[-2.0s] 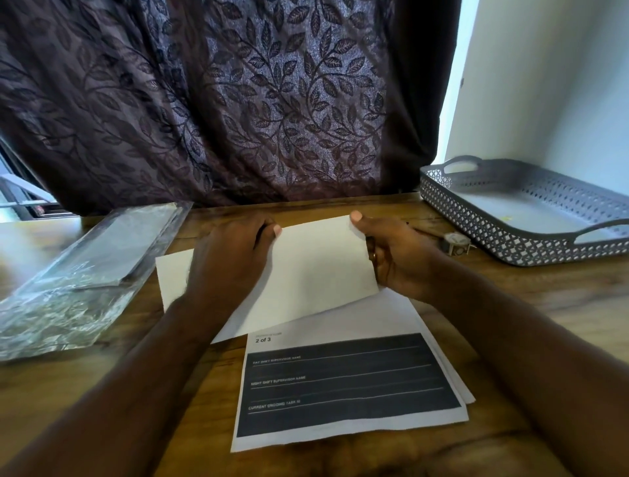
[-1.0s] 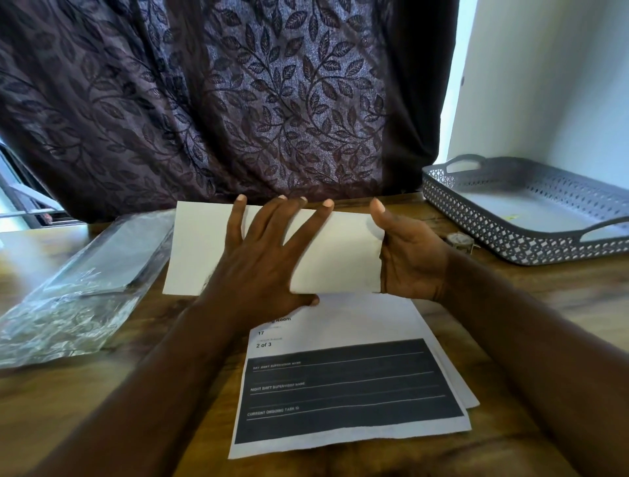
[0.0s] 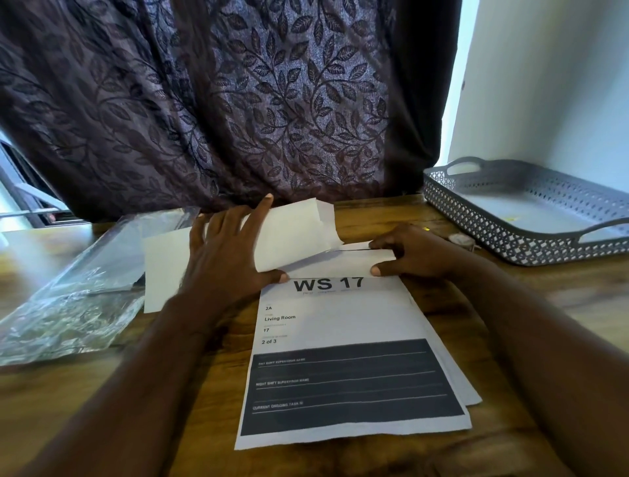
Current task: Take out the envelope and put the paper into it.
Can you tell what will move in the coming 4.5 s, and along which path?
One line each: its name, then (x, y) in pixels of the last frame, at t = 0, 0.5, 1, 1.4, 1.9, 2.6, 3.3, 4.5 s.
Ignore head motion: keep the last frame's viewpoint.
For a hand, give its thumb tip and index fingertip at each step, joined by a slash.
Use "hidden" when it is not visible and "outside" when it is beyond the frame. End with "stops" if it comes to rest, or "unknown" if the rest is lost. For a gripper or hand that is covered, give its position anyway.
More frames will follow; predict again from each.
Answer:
white envelope: (244, 251) (244, 250) (237, 247) (243, 249) (280, 253) (282, 261) (279, 253) (347, 325)
folded white paper strip: (332, 264) (351, 234) (385, 183) (369, 203) (368, 232) hidden hidden hidden
left hand: (289, 278)/(263, 196) (291, 277)/(260, 195) (285, 270)/(243, 192) (293, 276)/(257, 195) (325, 287)/(297, 202) (329, 288)/(301, 211) (326, 278)/(289, 203) (310, 245)/(311, 226)
right hand: (371, 269)/(369, 242) (396, 227)/(392, 219) (443, 183)/(438, 179) (429, 186)/(413, 185) (361, 225)/(363, 229) (341, 244)/(336, 245) (380, 204)/(373, 211) (361, 235)/(355, 224)

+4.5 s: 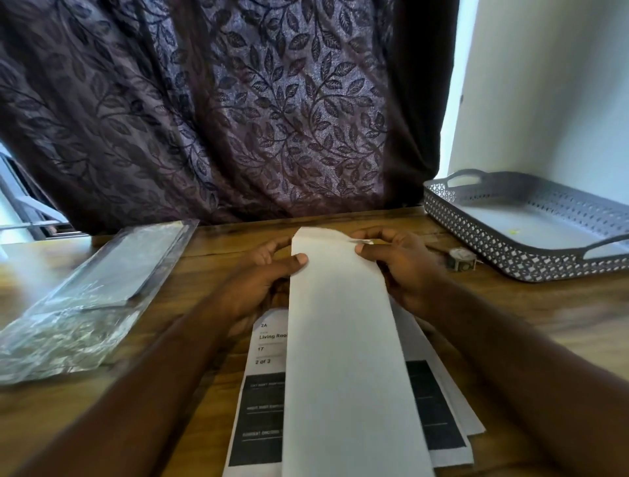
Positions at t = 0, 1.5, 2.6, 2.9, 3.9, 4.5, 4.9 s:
white envelope: (344, 344) (338, 381) (313, 364) (311, 347) (385, 328) (358, 351) (354, 361)
printed WS 17 sheet: (273, 356) (273, 356) (273, 356) (273, 356) (301, 353) (284, 360) (284, 360)
left hand: (305, 261)/(307, 242) (320, 274)/(326, 277) (287, 254)/(285, 261) (297, 259)/(299, 263) (328, 291)/(329, 271) (313, 306)/(319, 270) (277, 286)/(285, 254)
right hand: (358, 250)/(352, 239) (320, 276)/(325, 279) (348, 269)/(346, 273) (359, 258)/(357, 260) (381, 224)/(372, 229) (358, 252)/(363, 236) (365, 252)/(360, 235)

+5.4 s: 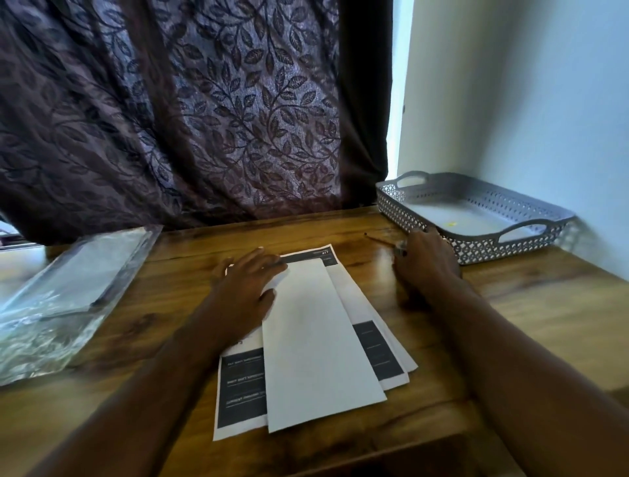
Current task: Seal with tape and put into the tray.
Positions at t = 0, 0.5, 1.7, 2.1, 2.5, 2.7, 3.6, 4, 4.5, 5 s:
small patterned tape roll: (402, 249) (393, 245) (309, 266) (308, 268) (370, 247) (391, 248) (395, 252) stops
piece of patterned tape: hidden hidden hidden (290, 262) (277, 256) (275, 261) (300, 259) (322, 254) (309, 261) (308, 264)
left hand: (272, 291)/(286, 265) (278, 282)/(285, 257) (298, 273)/(295, 267) (287, 263)/(286, 260) (269, 255)/(275, 255) (278, 257)/(283, 259) (285, 264)/(288, 257) (283, 262)/(285, 239) (305, 273)/(300, 258) (306, 274)/(305, 257)
right hand: (400, 250)/(411, 247) (395, 254)/(396, 242) (301, 282)/(301, 249) (304, 280)/(304, 242) (358, 247)/(368, 224) (387, 246)/(392, 228) (307, 245)/(306, 265) (329, 252)/(331, 262) (318, 257)/(325, 262) (315, 260)/(324, 264)

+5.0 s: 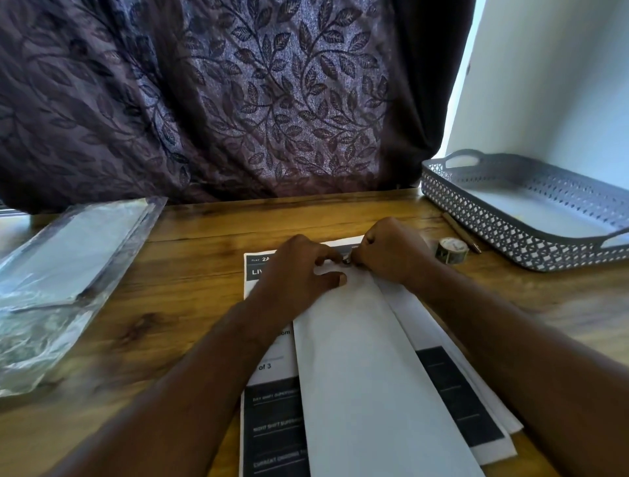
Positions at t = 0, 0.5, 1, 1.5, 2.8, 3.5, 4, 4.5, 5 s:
left hand: (347, 273)/(344, 251) (341, 257)/(339, 261) (341, 261)/(340, 264) (342, 262)/(342, 264) (321, 253)/(341, 251) (316, 257)/(337, 256) (315, 256)/(334, 255) (329, 259)/(337, 257) (347, 269)/(333, 254)
right hand: (354, 255)/(366, 260) (352, 260)/(372, 256) (336, 251)/(369, 251) (354, 245)/(375, 252) (333, 263)/(360, 248) (352, 250)/(367, 244) (346, 253)/(366, 241) (364, 253)/(365, 245) (350, 267)/(359, 252)

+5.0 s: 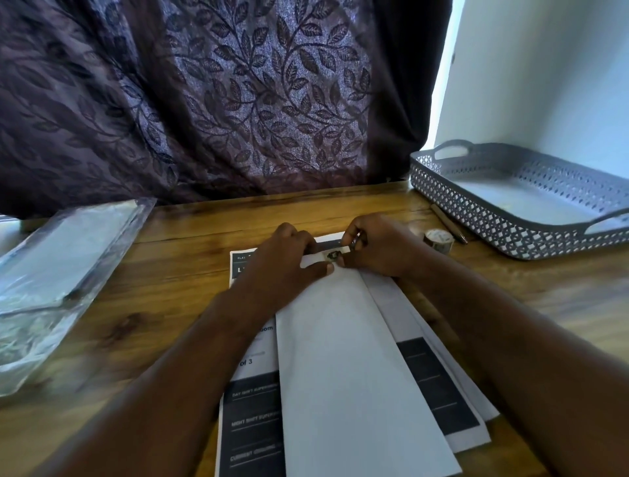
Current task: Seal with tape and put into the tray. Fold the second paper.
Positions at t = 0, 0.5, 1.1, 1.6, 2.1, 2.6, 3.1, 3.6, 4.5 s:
white envelope: (344, 359) (348, 323) (338, 275) (531, 166) (529, 196) (490, 200) stops
piece of patterned tape: (334, 256) (341, 216) (295, 184) (469, 95) hidden hidden hidden hidden hidden
printed WS 17 sheet: (262, 358) (262, 358) (262, 358) (262, 358) (262, 358) (262, 358) (262, 358) (315, 336) (316, 305)
left hand: (331, 263)/(318, 249) (300, 225)/(300, 219) (258, 208)/(257, 213) (353, 203)/(351, 188) (423, 272)/(425, 253) (408, 272)/(409, 249) (292, 230)/(295, 227) (288, 258)/(276, 243) (245, 233)/(242, 216)
right hand: (335, 261)/(344, 246) (342, 212)/(349, 219) (378, 287)/(371, 269) outside/(622, 179) (590, 190)/(581, 187) (544, 202)/(549, 199) (394, 203)/(387, 199) (335, 251)/(336, 232) (350, 220)/(357, 214)

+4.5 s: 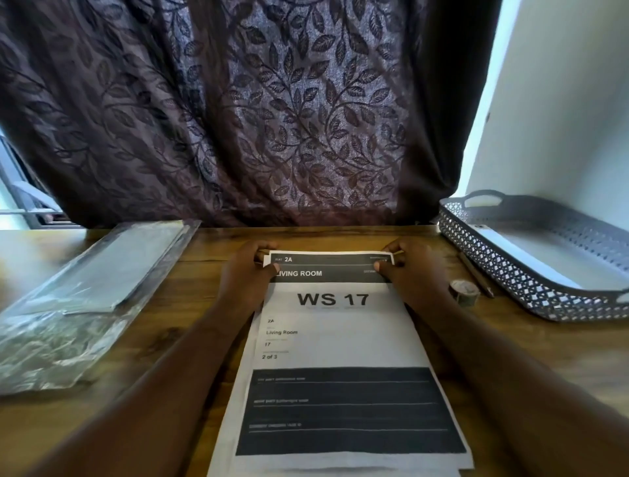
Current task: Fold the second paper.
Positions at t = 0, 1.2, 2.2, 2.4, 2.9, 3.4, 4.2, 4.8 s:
printed WS 17 sheet: (339, 344) (343, 310) (350, 326) (348, 331) (344, 340) (337, 341) (334, 315) (336, 293)
left hand: (276, 263)/(276, 247) (274, 253)/(282, 246) (323, 263)/(326, 256) (326, 268)/(328, 265) (331, 276)/(336, 272) (322, 271)/(328, 273) (293, 253)/(293, 246) (282, 250)/(287, 245)
right hand: (376, 260)/(383, 256) (391, 251)/(383, 248) (339, 273)/(336, 266) (344, 271)/(337, 272) (344, 273)/(338, 283) (351, 275)/(348, 282) (376, 257)/(375, 258) (390, 245)/(389, 246)

